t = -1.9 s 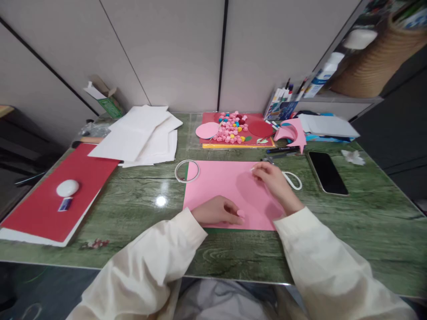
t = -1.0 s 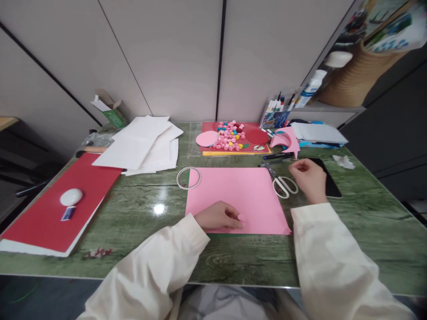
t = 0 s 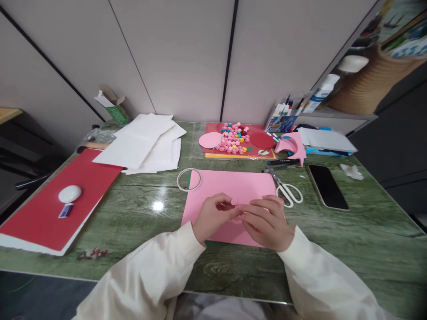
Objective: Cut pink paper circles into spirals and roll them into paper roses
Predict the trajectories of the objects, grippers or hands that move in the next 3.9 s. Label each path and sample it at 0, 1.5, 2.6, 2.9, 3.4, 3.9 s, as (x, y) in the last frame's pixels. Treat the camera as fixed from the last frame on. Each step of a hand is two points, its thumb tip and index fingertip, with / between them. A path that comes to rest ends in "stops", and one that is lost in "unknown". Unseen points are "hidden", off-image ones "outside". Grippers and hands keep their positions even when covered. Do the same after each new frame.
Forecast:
left hand: (244, 210)/(235, 208) (238, 203)/(241, 207) (235, 211)/(239, 207) (241, 211)/(242, 208) (241, 212)/(242, 209) (241, 208)/(240, 212)
right hand: (243, 215)/(242, 220) (247, 208)/(245, 212) (241, 207)/(244, 197) (240, 210)/(244, 196) (240, 212)/(240, 202) (241, 205)/(239, 205)

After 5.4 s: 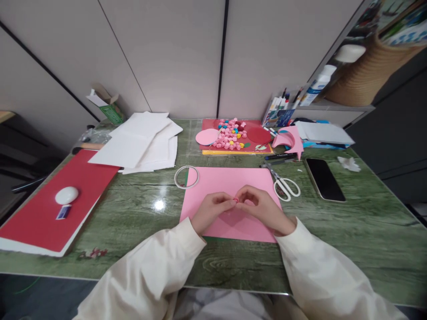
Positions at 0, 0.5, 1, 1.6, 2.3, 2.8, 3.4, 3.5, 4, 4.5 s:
left hand: (237, 202)/(237, 206) (230, 195)/(229, 199) (235, 198)/(235, 203) (231, 194)/(233, 194) (233, 198)/(233, 194) (232, 198)/(230, 192) (229, 194)/(231, 193) (228, 193)/(231, 191) (229, 195)/(229, 189) (232, 197)/(231, 191)
right hand: (236, 204)/(236, 200) (233, 208)/(229, 194) (234, 204)/(230, 199) (237, 199)/(233, 194) stops

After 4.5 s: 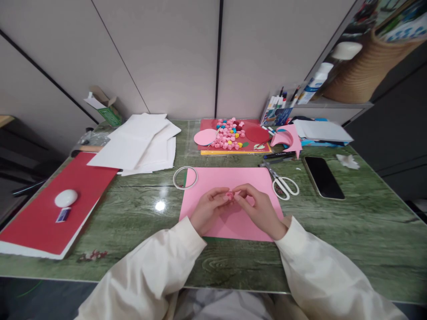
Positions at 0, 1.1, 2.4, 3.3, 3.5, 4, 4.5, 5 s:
pointed wooden stick: hidden hidden (253, 155) (259, 213) (258, 213) (255, 221) (258, 195) (269, 211)
left hand: (229, 197)/(229, 191) (234, 204)/(233, 198) (231, 200)/(225, 193) (232, 198)/(230, 192) stops
right hand: (237, 197)/(233, 194) (230, 152)/(229, 152) (248, 159)/(245, 157) (244, 208)/(241, 204) (243, 207)/(240, 204) (240, 213)/(234, 207) (251, 201)/(249, 188) (257, 207)/(248, 201)

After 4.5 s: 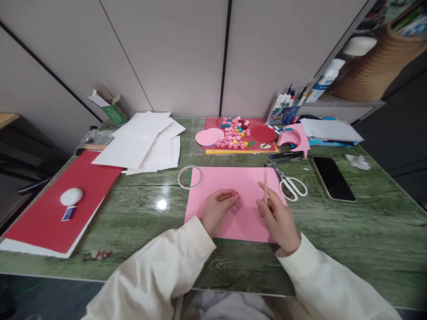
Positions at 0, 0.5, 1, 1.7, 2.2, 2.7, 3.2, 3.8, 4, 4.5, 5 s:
pointed wooden stick: (266, 196) (279, 212) (278, 221) (267, 224) (266, 226) (266, 224) (261, 229) (262, 227) (262, 225) (260, 229) (261, 230)
right hand: (259, 202)/(257, 189) (267, 208)/(257, 202) (258, 212)/(254, 213) (252, 216)/(247, 215) (249, 215)/(247, 213) (250, 215)/(246, 211) (247, 216)/(244, 216) stops

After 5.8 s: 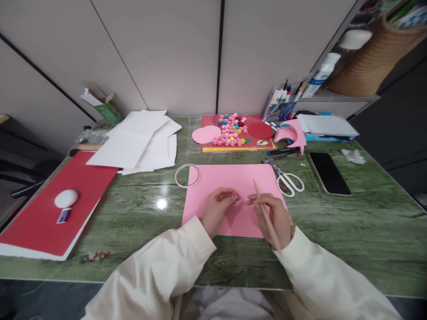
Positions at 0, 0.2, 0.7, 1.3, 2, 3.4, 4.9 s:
small pink rolled paper rose: (236, 195) (237, 195) (241, 198) (243, 200) (247, 203) (239, 195) (236, 197)
pointed wooden stick: (266, 214) (263, 212) (263, 211) (265, 213) (267, 205) (265, 200) (263, 213)
left hand: (237, 197)/(234, 192) (239, 198)/(236, 193) (243, 200)/(237, 196) (243, 201)/(234, 195) (247, 206)/(240, 198) (236, 195)/(233, 191) (235, 196)/(231, 187)
right hand: (255, 205)/(254, 200) (250, 201)/(254, 197) (246, 203)/(251, 198) (248, 206)/(253, 199) (250, 200)/(252, 196) (252, 194)/(249, 194) (248, 205)/(246, 202)

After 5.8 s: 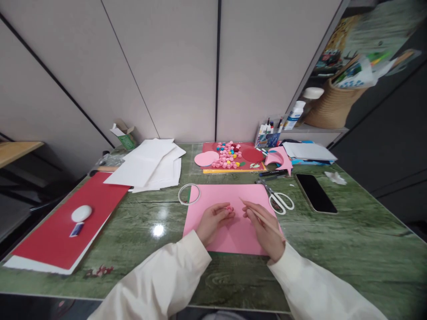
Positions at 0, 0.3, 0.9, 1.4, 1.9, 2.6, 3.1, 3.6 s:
small pink rolled paper rose: (230, 210) (232, 211) (231, 212) (233, 212) (240, 218) (230, 163) hidden hidden
pointed wooden stick: (262, 219) (260, 225) (254, 232) (255, 231) (258, 239) (277, 238) (273, 235) (245, 224)
left hand: (231, 210)/(230, 204) (232, 212)/(230, 206) (232, 213)/(230, 207) (235, 215)/(232, 208) (243, 222)/(240, 215) (232, 163)/(233, 166) (206, 154)/(200, 152) (201, 157)/(197, 156)
right hand: (249, 212)/(243, 204) (242, 219)/(239, 217) (241, 223)/(235, 220) (241, 223)/(240, 227) (243, 225)/(252, 238) (255, 222)/(264, 240) (252, 219)/(257, 232) (249, 218)/(238, 214)

